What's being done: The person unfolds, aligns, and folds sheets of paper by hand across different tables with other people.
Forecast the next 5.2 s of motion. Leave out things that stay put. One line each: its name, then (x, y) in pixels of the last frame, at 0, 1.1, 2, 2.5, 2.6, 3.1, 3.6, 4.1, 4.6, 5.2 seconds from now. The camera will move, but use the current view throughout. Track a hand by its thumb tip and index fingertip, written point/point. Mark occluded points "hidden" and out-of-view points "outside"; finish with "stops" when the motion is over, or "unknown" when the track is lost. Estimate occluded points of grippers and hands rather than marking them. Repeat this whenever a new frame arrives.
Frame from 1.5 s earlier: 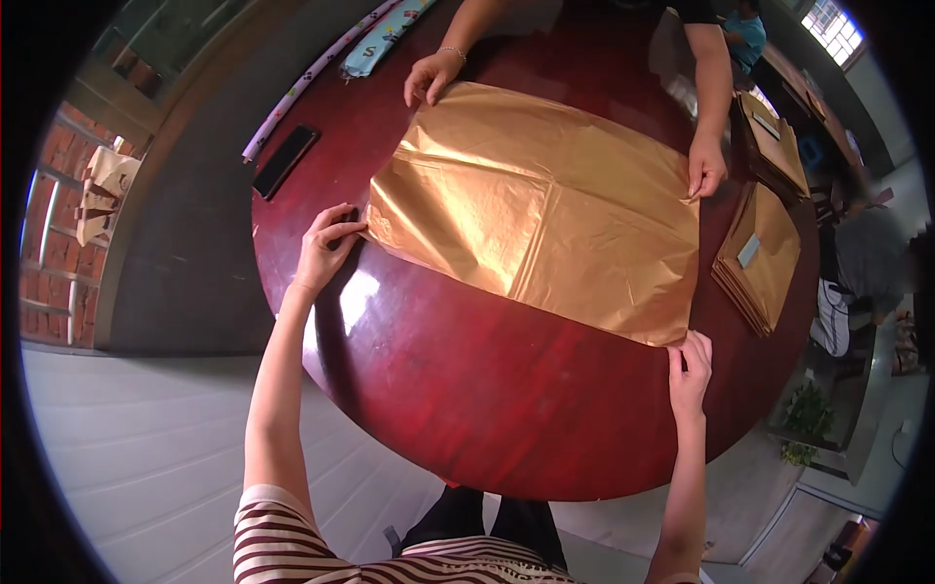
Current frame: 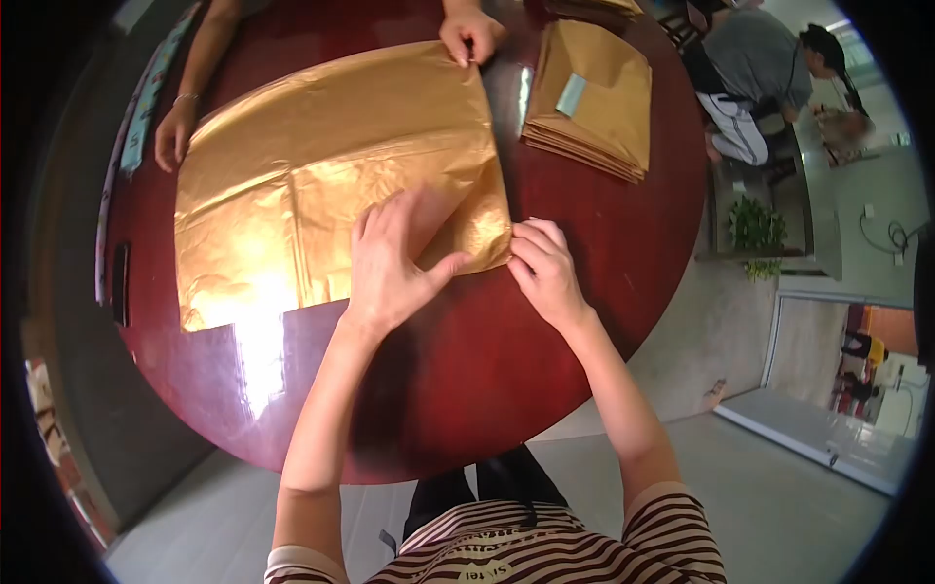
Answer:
large gold foil paper sheet: (329, 175) (416, 173) (422, 184) (426, 189) (426, 191) (419, 195) (393, 203) (295, 196) (260, 220) (254, 235)
left hand: (462, 260)/(416, 185) (479, 254)/(495, 240) (483, 256)/(492, 244) (485, 262)/(498, 247) (484, 261)/(498, 248) (479, 255)/(488, 246) (477, 260)/(482, 249) (390, 284)/(386, 259) (179, 314)/(176, 323) (184, 317)/(181, 316)
right hand: (514, 256)/(512, 245) (514, 263)/(515, 252) (512, 251)/(518, 246) (512, 254)/(519, 248) (511, 255)/(516, 245) (506, 250)/(509, 241) (505, 251)/(504, 234) (500, 246)/(497, 242) (502, 244)/(500, 242) (507, 238)/(507, 234)

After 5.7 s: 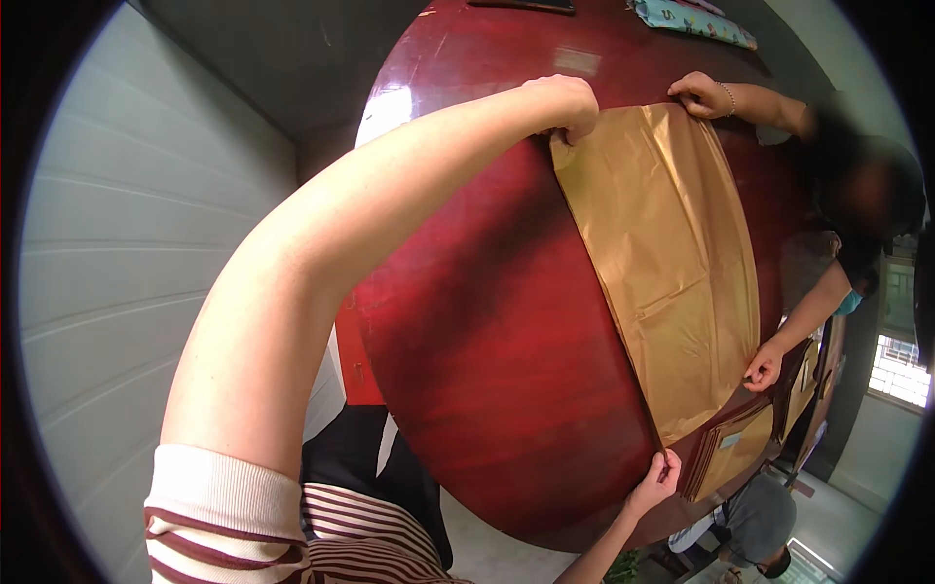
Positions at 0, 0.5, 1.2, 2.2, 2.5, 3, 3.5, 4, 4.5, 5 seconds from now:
large gold foil paper sheet: (669, 266) (663, 275) (677, 296) (696, 297) (701, 298) (728, 294) (786, 275) (771, 243) (801, 223) (801, 223)
left hand: (571, 141)/(556, 130) (579, 138)/(564, 130) (578, 134)/(554, 128) (585, 129)/(565, 125) (588, 125)/(569, 121) (628, 108)/(609, 102) (737, 84)/(724, 75) (707, 122)/(700, 122) (688, 180)/(685, 175) (516, 441)/(538, 399)
right hand: (660, 455)/(662, 452) (659, 455)/(663, 453) (660, 456)/(667, 455) (668, 454)/(674, 456) (672, 456)/(679, 458) (715, 454)/(720, 456) (804, 432)/(807, 434) (773, 382)/(778, 380) (774, 380)/(783, 372) (519, 490)/(535, 463)

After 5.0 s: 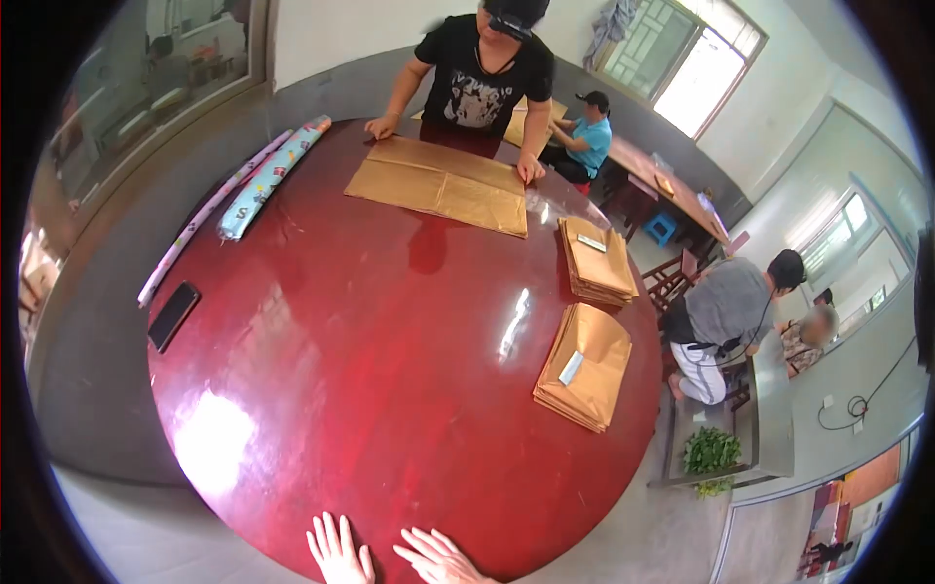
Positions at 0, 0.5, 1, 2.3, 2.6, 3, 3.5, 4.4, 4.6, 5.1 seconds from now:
left hand: (368, 549)/(344, 522) outside/(364, 582) outside (275, 513)/(259, 482) (291, 528)/(267, 489) (339, 550)/(352, 540) (343, 542)/(354, 527) stops
right hand: (419, 569)/(401, 549) (412, 560)/(394, 544) (411, 561)/(391, 547) (420, 567)/(409, 547) (434, 570)/(436, 565) unknown

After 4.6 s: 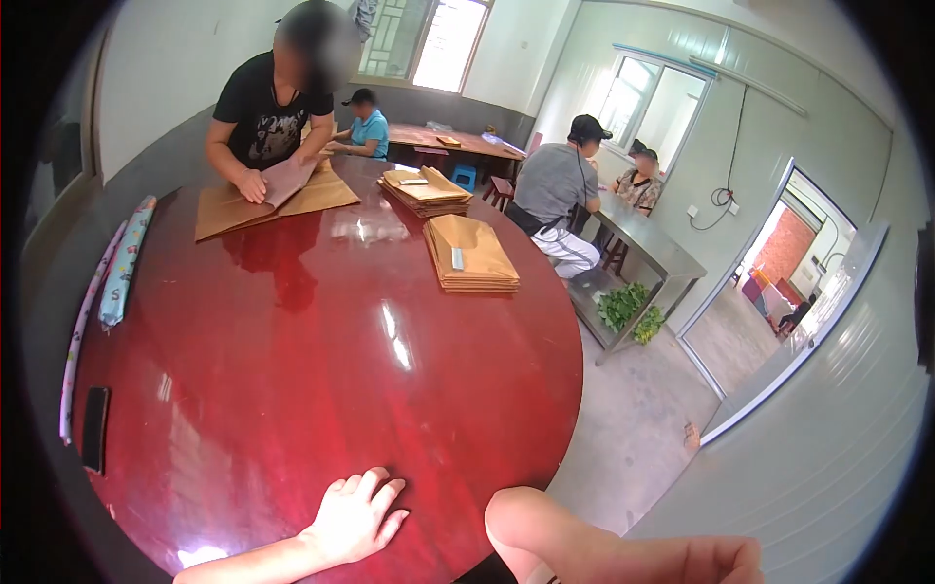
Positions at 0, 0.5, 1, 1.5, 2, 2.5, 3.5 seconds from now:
left hand: (403, 515)/(398, 485) (401, 515)/(400, 483) (368, 542)/(366, 502) (375, 489)/(347, 494) (463, 413)/(443, 419) (411, 202)/(403, 199) (363, 209)/(346, 200)
right hand: outside (800, 474)/(794, 466) (611, 524)/(602, 521) (615, 318)/(609, 314) (576, 255)/(571, 254) (438, 151)/(432, 152) (365, 190)/(357, 191)

